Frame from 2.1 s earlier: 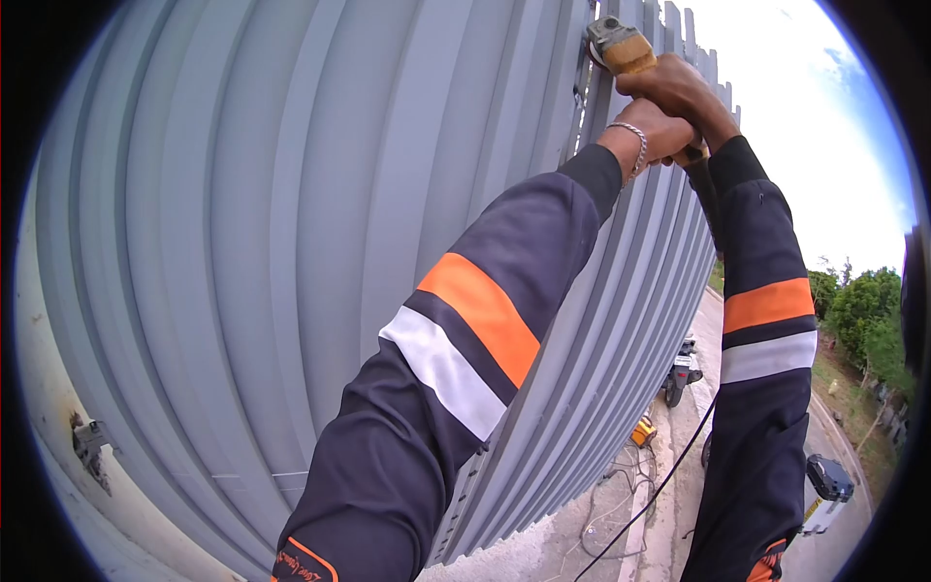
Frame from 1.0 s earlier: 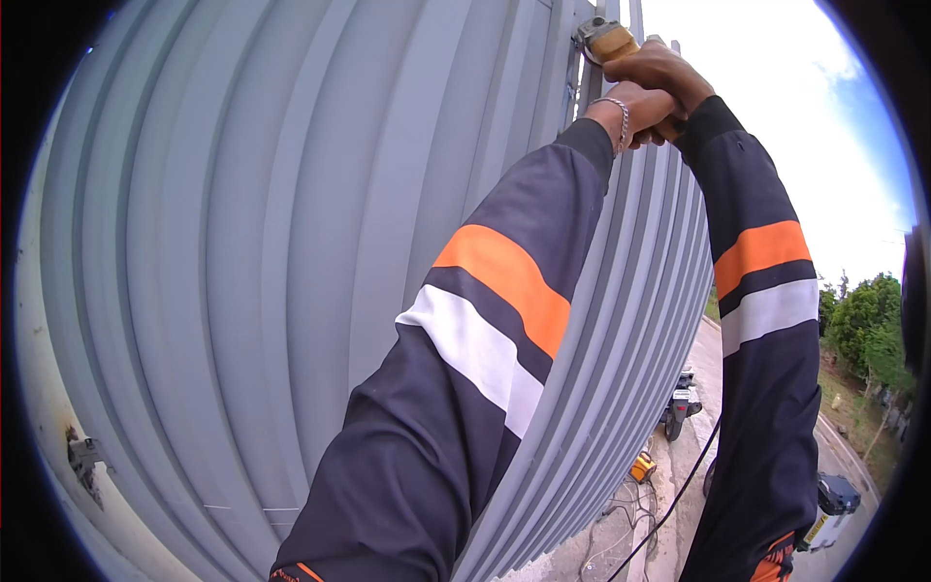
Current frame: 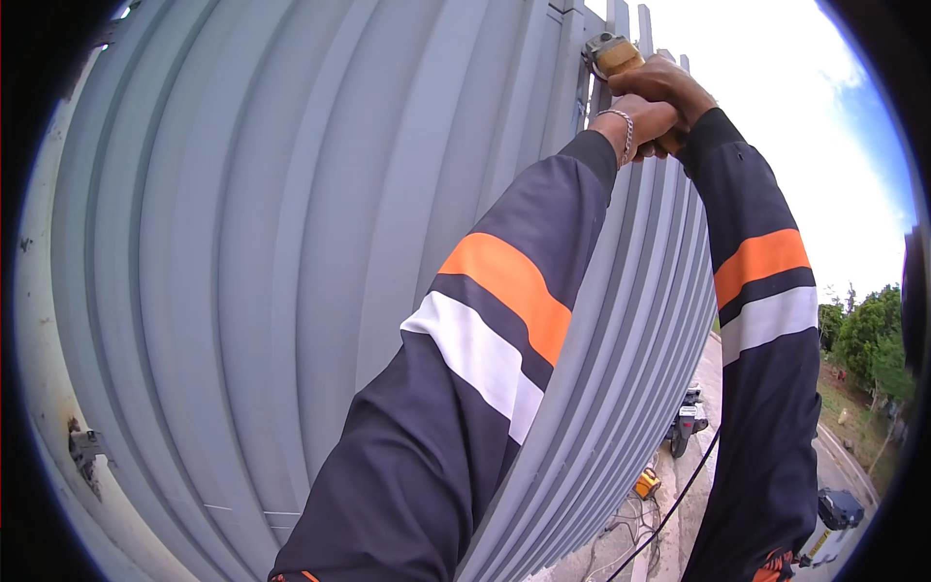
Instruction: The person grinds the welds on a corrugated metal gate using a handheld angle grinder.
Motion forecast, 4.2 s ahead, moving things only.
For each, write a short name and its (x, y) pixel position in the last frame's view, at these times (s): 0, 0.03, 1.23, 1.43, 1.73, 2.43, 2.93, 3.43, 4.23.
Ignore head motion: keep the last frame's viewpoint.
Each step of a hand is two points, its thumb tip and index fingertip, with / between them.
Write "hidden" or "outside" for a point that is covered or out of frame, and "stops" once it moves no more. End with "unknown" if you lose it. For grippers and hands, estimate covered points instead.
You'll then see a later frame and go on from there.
right hand: (634, 106)/(622, 89) (633, 106)/(621, 89) (625, 106)/(614, 89) (621, 100)/(611, 83) (620, 108)/(615, 92) (621, 105)/(615, 92) (615, 100)/(615, 89) (623, 99)/(614, 85) (617, 94)/(616, 82)

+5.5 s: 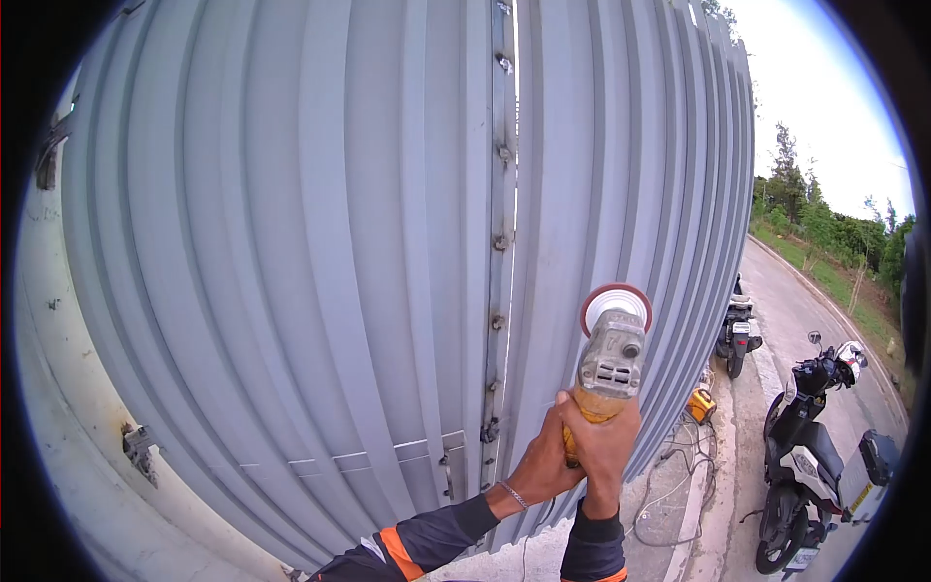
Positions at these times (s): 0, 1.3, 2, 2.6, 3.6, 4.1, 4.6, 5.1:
yellow corded angle grinder: (601, 399) (502, 520) (504, 485) (505, 475) (506, 476) (511, 473) stops
left hand: (596, 462)/(571, 396) (498, 544)/(496, 513) (526, 498)/(514, 488) (522, 485)/(515, 470) (520, 486)/(518, 472) (522, 483)/(519, 469) (522, 483)/(519, 467) (525, 485)/(523, 473)
right hand: (564, 394)/(600, 379) (483, 523)/(515, 516) (491, 490)/(520, 479) (496, 478)/(522, 464) (501, 478)/(524, 462) (509, 475)/(526, 459) (511, 472)/(525, 458) (512, 479)/(529, 466)

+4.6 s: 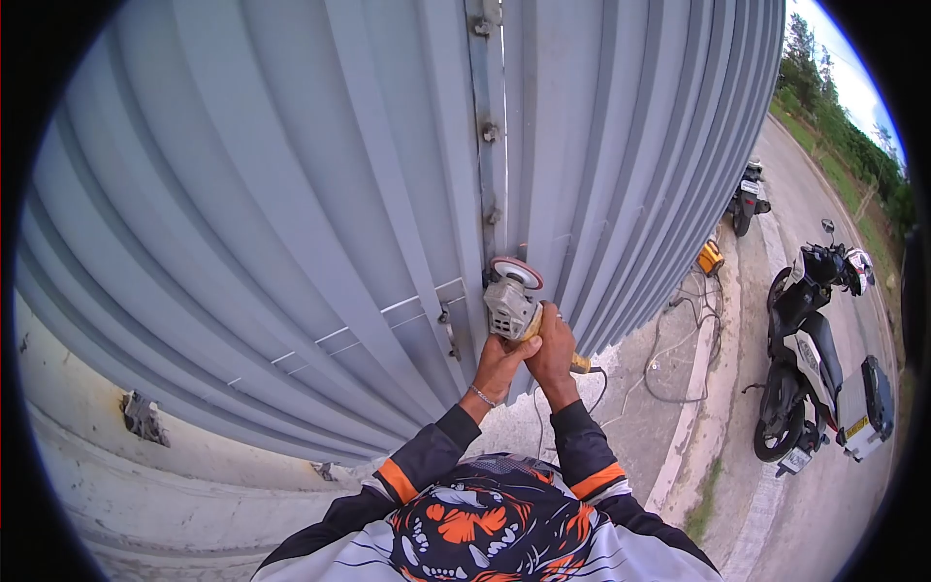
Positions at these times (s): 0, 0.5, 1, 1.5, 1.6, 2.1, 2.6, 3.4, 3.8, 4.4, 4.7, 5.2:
yellow corded angle grinder: (522, 326) (525, 328) (527, 348) (527, 339) (531, 345) (533, 342) (539, 340) (529, 363) (525, 355) (527, 362) (525, 370) (517, 357)
left hand: (537, 341)/(532, 319) (541, 344)/(537, 327) (541, 368)/(528, 355) (540, 368)/(528, 349) (541, 377)/(528, 353) (548, 387)/(518, 342) (554, 388)/(516, 337) (535, 409)/(501, 358) (544, 405)/(499, 355) (548, 404)/(511, 359) (546, 413)/(524, 368) (542, 404)/(534, 369)
right hand: (523, 326)/(539, 307) (524, 334)/(543, 318) (512, 370)/(546, 349) (510, 360)/(540, 340) (513, 362)/(537, 343) (517, 355)/(522, 344) (526, 346)/(522, 338) (520, 367)/(511, 350) (523, 359)/(507, 339) (521, 369)/(513, 349) (512, 377)/(530, 358) (501, 370)/(531, 351)

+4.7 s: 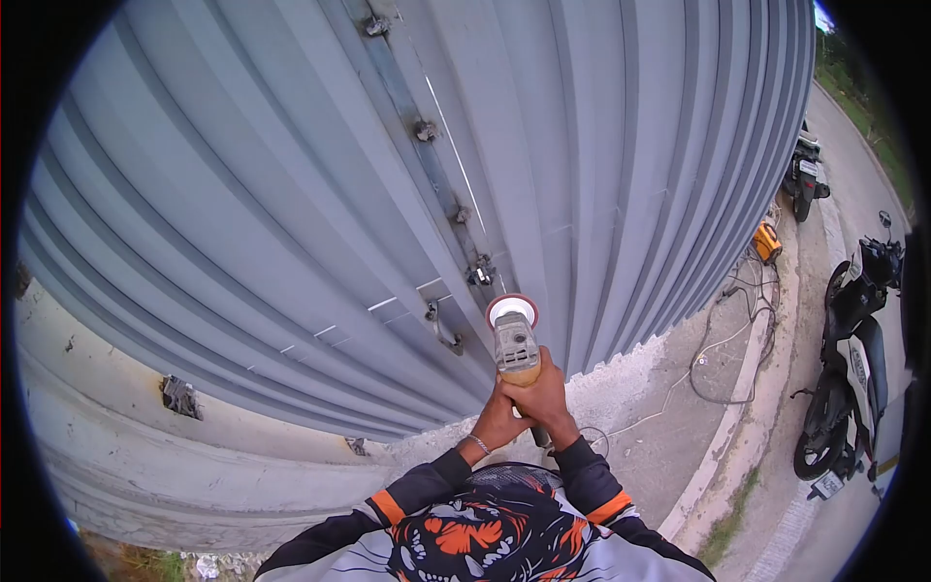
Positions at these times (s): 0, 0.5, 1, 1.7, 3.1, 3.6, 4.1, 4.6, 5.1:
yellow corded angle grinder: (519, 371) (514, 357) (512, 346) (512, 344) (524, 329) stops
left hand: (541, 418)/(522, 368) (537, 408)/(535, 370) (530, 396)/(535, 360) (533, 396)/(536, 360) (560, 378)/(562, 346) (562, 373)/(562, 344) (565, 372)/(564, 341) stops
right hand: (500, 379)/(525, 360) (494, 369)/(528, 352) (490, 353)/(526, 339) (493, 355)/(528, 340) (511, 347)/(536, 326) stops

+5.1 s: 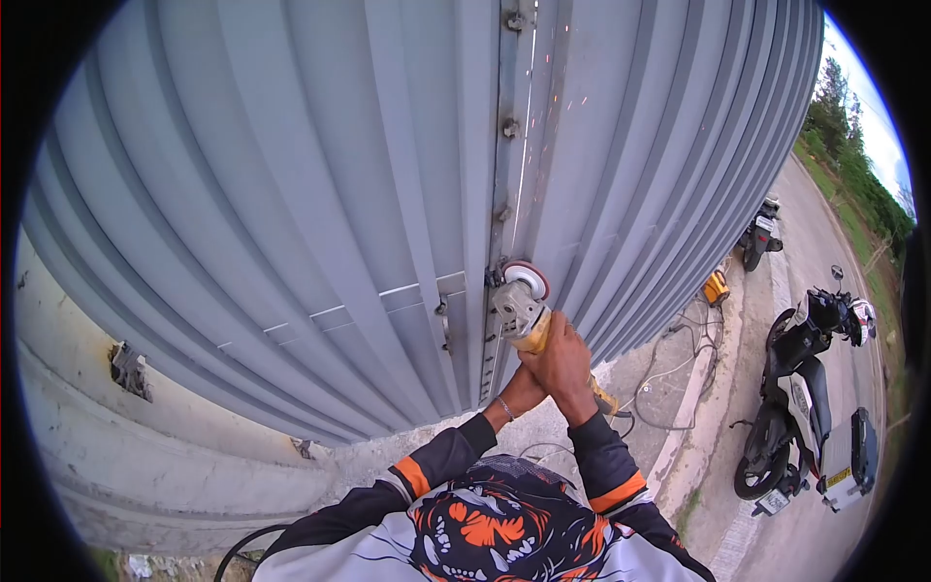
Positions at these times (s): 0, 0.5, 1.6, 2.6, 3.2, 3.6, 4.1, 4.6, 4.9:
yellow corded angle grinder: (531, 330) (529, 334) (524, 365) (521, 393) (566, 406) (531, 394) (514, 372) stops
left hand: (563, 377)/(561, 348) (564, 380)/(560, 352) (553, 410)/(550, 385) (538, 442)/(507, 400) (549, 474)/(529, 440) (548, 447)/(520, 436) (528, 430)/(502, 420) (521, 429)/(495, 415) (520, 428)/(495, 415)
right hand: (523, 347)/(551, 326) (523, 350)/(550, 328) (520, 383)/(547, 357) (509, 402)/(515, 383) (550, 408)/(551, 405) (523, 401)/(518, 393) (510, 375)/(502, 368) stops

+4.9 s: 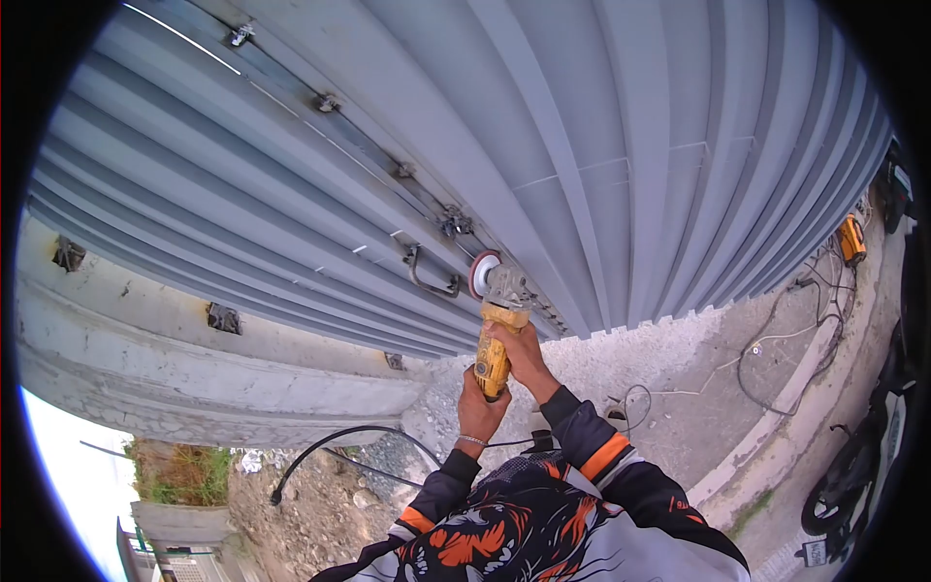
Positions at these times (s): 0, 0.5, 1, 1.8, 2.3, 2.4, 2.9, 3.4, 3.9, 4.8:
yellow corded angle grinder: (502, 322) (500, 319) (497, 332) (490, 324) (488, 325) (490, 321) (493, 319) (492, 320) (488, 322) (510, 354)
left hand: (506, 386)/(480, 367) (504, 385)/(479, 366) (493, 399)/(469, 373) (478, 391)/(457, 363) (477, 392)/(456, 362) (477, 390)/(456, 361) (481, 390)/(458, 361) (480, 390)/(459, 361) (473, 390)/(454, 360) (484, 412)/(471, 375)
right hand: (487, 327)/(487, 315) (486, 325)/(488, 313) (482, 336)/(484, 327) (478, 324)/(478, 316) (477, 324)/(476, 316) (477, 322)/(477, 315) (480, 320)/(480, 313) (479, 321)/(479, 314) (475, 318)/(477, 311) (498, 348)/(497, 346)

